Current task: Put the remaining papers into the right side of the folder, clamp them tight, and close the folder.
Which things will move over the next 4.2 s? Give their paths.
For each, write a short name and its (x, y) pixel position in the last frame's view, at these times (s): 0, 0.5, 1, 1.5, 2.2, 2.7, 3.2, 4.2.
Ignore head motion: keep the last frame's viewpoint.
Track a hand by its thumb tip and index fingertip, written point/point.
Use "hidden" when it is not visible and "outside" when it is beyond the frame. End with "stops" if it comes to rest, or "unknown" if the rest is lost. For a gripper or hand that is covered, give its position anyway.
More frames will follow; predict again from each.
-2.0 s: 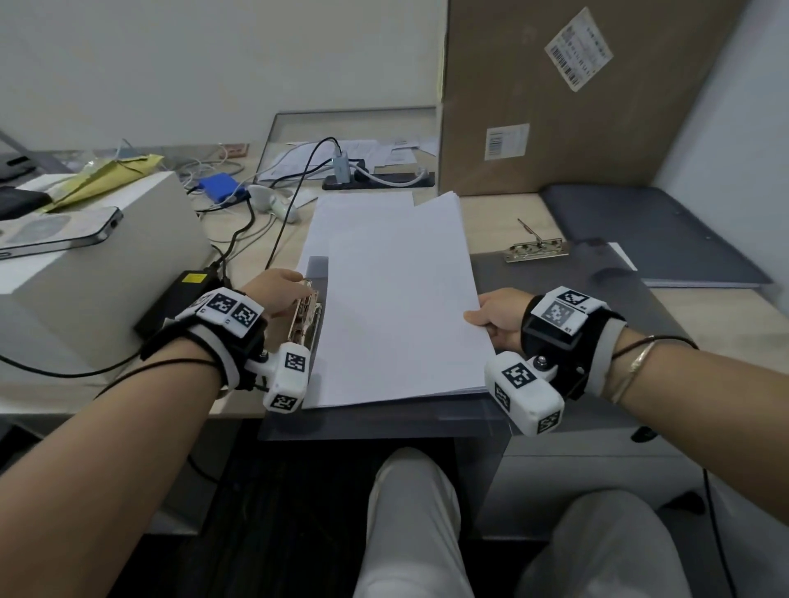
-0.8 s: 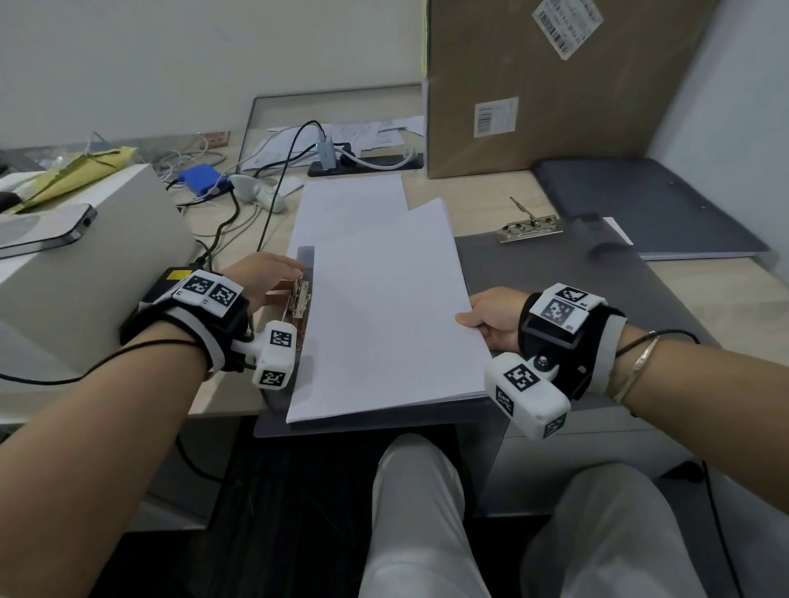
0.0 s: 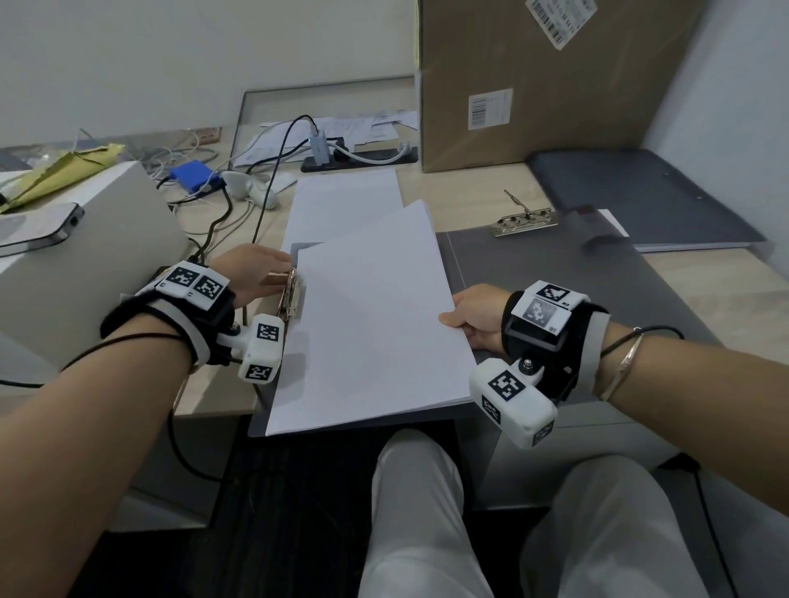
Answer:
left hand: (287, 267)/(295, 261) (285, 271)/(296, 262) (283, 269)/(295, 261) (284, 262)/(292, 258) (286, 307)/(281, 300) (293, 333)/(269, 324) (289, 332)/(266, 333) (288, 329)/(259, 335)
right hand: (438, 320)/(432, 316) (440, 318)/(441, 311) (441, 316)/(446, 318) (447, 321)/(460, 327) (451, 324)/(452, 308) (458, 323)/(456, 306) (458, 322)/(453, 309) (454, 323)/(445, 309)

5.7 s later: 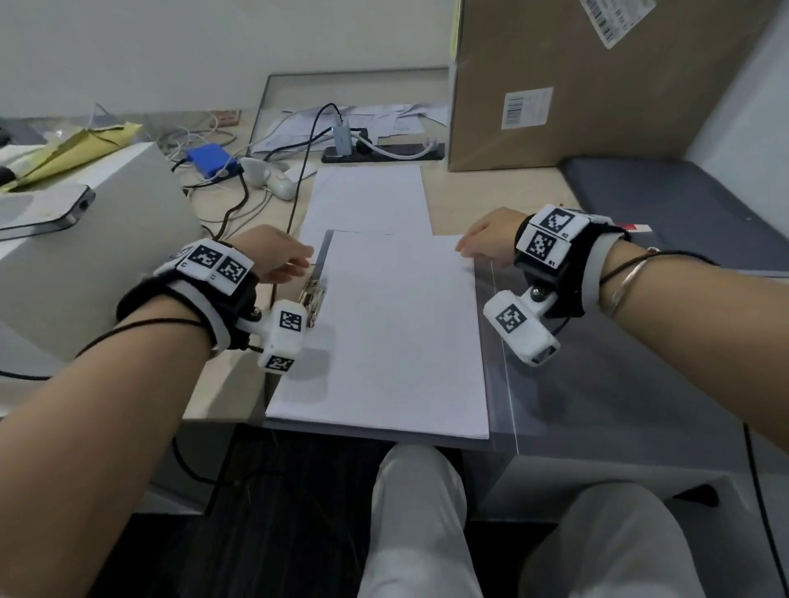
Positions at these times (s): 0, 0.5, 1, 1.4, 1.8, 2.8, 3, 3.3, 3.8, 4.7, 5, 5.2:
white paper stack: (367, 203) (367, 203) (374, 192) (353, 120) (419, 41) (541, 329) (535, 344) (537, 346) (544, 344) (579, 345) (576, 340) (574, 336)
right hand: (460, 254)/(461, 251) (415, 217)/(426, 218) (418, 222)/(424, 216) (439, 184)/(450, 174) (491, 140)/(485, 136) (630, 355)/(641, 358) (638, 359)/(651, 365) (622, 235)/(618, 231) (562, 202)/(564, 209) (636, 215)/(631, 218) stops

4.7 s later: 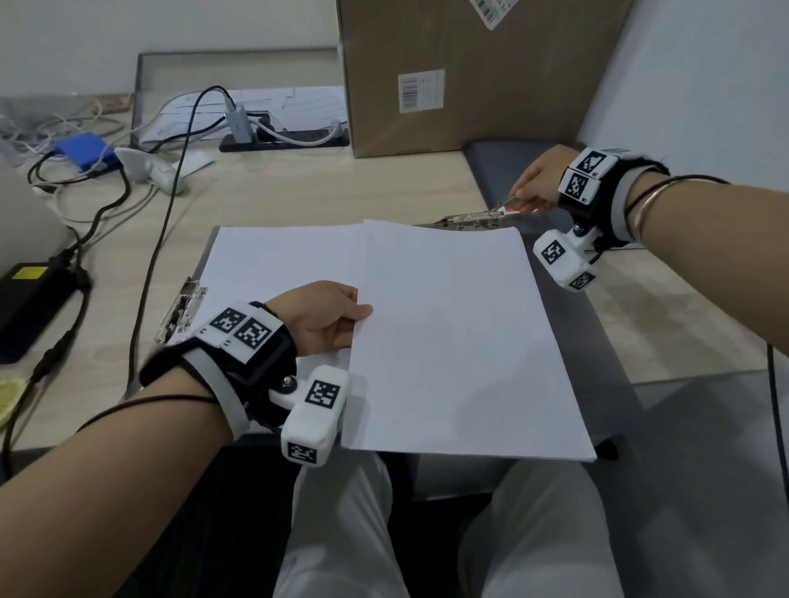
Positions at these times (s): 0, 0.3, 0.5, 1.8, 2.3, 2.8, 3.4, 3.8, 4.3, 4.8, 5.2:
white paper stack: (456, 330) (453, 326) (452, 322) (477, 316) (475, 314) (474, 313) (473, 323) (409, 306) (378, 294) stops
gray folder with metal clips: (376, 323) (376, 323) (376, 323) (376, 323) (376, 323) (374, 323) (365, 325) (307, 306) (280, 294) stops
left hand: (370, 311)/(374, 309) (369, 310)/(378, 306) (368, 309)/(377, 305) (386, 302)/(386, 297) (404, 286)/(397, 291) (395, 289)/(401, 285) (442, 443)/(440, 326) (391, 411)/(373, 304) (362, 395)/(354, 306) (392, 389)/(401, 313) (356, 328)/(339, 282)
right hand: (518, 198)/(513, 201) (518, 198)/(512, 201) (519, 194)/(512, 204) (512, 205)/(508, 192) (534, 280)/(534, 259) (548, 286)/(549, 260) (600, 334)/(584, 315) (519, 310)/(514, 288) (479, 305)/(489, 292) (483, 319)/(493, 312) (472, 311)/(484, 297)

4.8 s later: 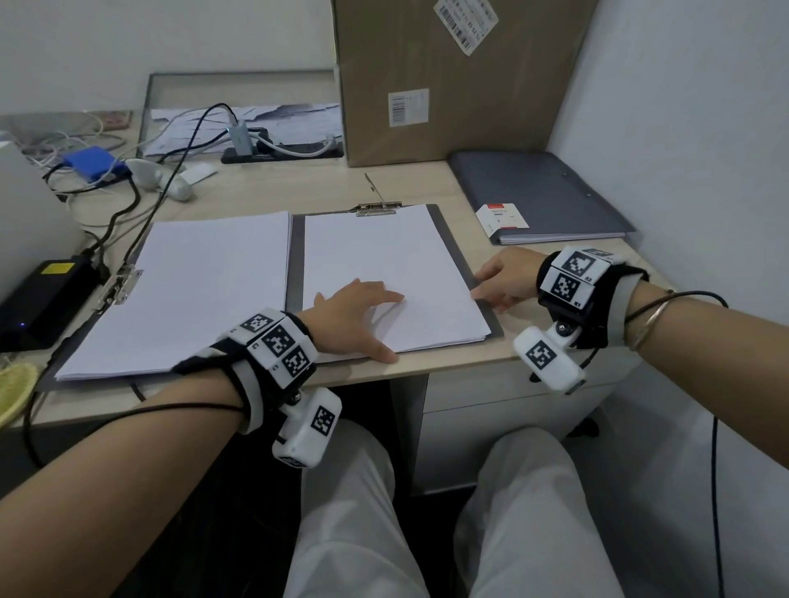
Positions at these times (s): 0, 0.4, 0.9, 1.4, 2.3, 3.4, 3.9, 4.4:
gray folder with metal clips: (295, 281) (293, 283) (293, 283) (293, 283) (293, 283) (293, 285) (304, 283) (361, 269)
left hand: (399, 357)/(402, 294) (365, 305)/(346, 268) (347, 259)/(341, 240) (346, 233)/(347, 238) (336, 235)/(338, 222) (174, 308)/(154, 300) (194, 302)/(156, 286) (212, 304)/(194, 302)
right hand: (474, 295)/(482, 292) (465, 289)/(474, 280) (434, 231)/(433, 226) (386, 192)/(374, 186) (376, 206)/(363, 196) (470, 277)/(480, 274) (479, 259)/(474, 229) (532, 244)/(527, 212)

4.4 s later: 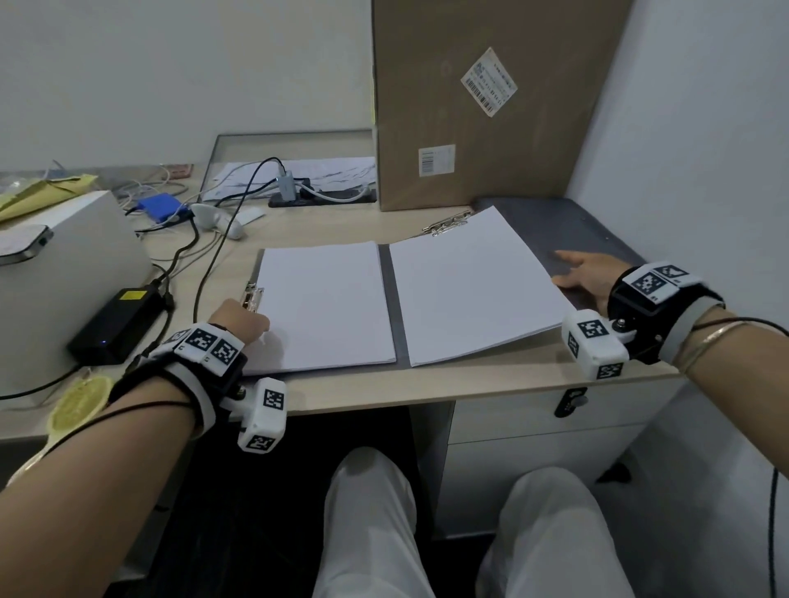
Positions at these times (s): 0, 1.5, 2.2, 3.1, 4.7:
gray folder with metal clips: (393, 302) (465, 277) (467, 270) (561, 222) (553, 226)
left hand: (259, 330)/(242, 328) (461, 295)/(433, 271) (425, 291)/(412, 298) (529, 233)/(516, 241) (523, 240)/(504, 240)
right hand: (553, 282)/(547, 253) (527, 263)/(513, 271) (540, 297)/(519, 272) (616, 236)/(621, 237) (629, 244)/(640, 249)

